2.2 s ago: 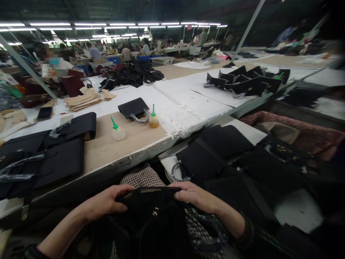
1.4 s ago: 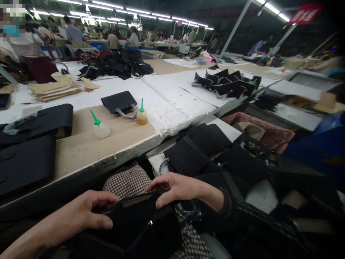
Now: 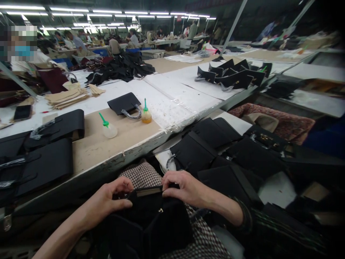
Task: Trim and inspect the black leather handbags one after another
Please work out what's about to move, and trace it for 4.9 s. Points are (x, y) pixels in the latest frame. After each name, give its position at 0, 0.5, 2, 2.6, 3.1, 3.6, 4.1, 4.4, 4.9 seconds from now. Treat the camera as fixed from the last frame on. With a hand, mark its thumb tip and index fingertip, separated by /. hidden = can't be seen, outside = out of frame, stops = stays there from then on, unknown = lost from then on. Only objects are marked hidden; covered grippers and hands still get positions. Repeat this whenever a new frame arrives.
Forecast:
black leather handbag: (150, 223) (149, 219) (153, 217) (151, 213) (152, 209) (152, 202) (153, 208) (156, 211) (160, 210)
left hand: (131, 202)/(133, 192) (132, 197)/(126, 201) (120, 209)/(128, 198) (125, 204)/(130, 203) (130, 192)/(130, 198) unknown
right hand: (163, 195)/(165, 194) (162, 195)/(165, 192) (169, 188)/(161, 187) (169, 197)/(172, 202) (171, 191)/(179, 198) (172, 187)/(182, 193) (172, 187)/(164, 188) (172, 193)/(165, 192) (173, 190)/(168, 193)

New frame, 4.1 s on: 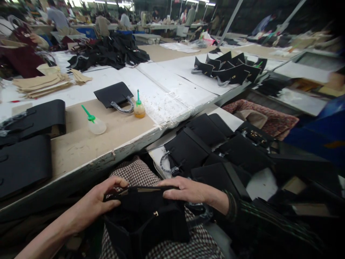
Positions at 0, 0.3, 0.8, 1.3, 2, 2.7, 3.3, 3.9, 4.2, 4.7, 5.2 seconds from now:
black leather handbag: (146, 219) (148, 222) (153, 221) (153, 225) (153, 215) (149, 223) (146, 229) (152, 224) (149, 225) (146, 225) (149, 224)
left hand: (123, 201)/(128, 192) (136, 200)/(132, 195) (141, 189)/(134, 194) (142, 192)/(139, 191) (141, 203)/(141, 205) (142, 204)/(140, 194) (121, 212)/(125, 207) (132, 195)/(129, 203) (129, 198)/(127, 197) (122, 194)/(121, 194) (124, 193)/(125, 195)
right hand: (167, 195)/(158, 194) (167, 201)/(159, 199) (168, 198)/(162, 200) (169, 203)/(162, 205) (143, 206)/(152, 205) unknown

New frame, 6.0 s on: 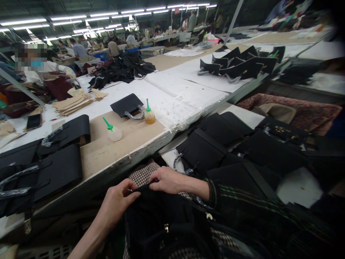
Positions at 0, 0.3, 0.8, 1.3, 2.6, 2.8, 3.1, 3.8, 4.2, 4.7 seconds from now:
black leather handbag: (163, 223) (164, 224) (153, 224) (151, 228) (152, 226) (153, 225) (156, 215) (161, 225) (160, 223) (159, 220)
left hand: (139, 193)/(136, 191) (139, 194)/(137, 195) (132, 214)/(142, 192) (136, 212)/(140, 196) (140, 208)/(143, 197) (139, 207)/(143, 195) (140, 195)/(143, 193) (142, 193)/(144, 199) (144, 194)/(142, 201) (142, 188)/(137, 197)
right hand: (152, 188)/(150, 188) (152, 187)/(151, 187) (153, 180)/(151, 181) (144, 194)/(137, 189) (148, 190)/(148, 190) (150, 191)/(148, 192) (148, 191)/(146, 191) (149, 189)/(146, 190) (149, 191)/(147, 189) (148, 186)/(147, 182)

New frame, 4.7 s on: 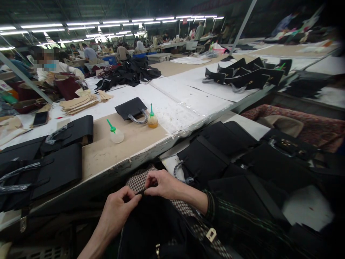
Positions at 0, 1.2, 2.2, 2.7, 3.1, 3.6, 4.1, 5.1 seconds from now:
black leather handbag: (156, 230) (155, 236) hidden hidden hidden (160, 241) (159, 238) (156, 235)
right hand: (147, 193)/(146, 189) (148, 200)/(148, 199) unknown

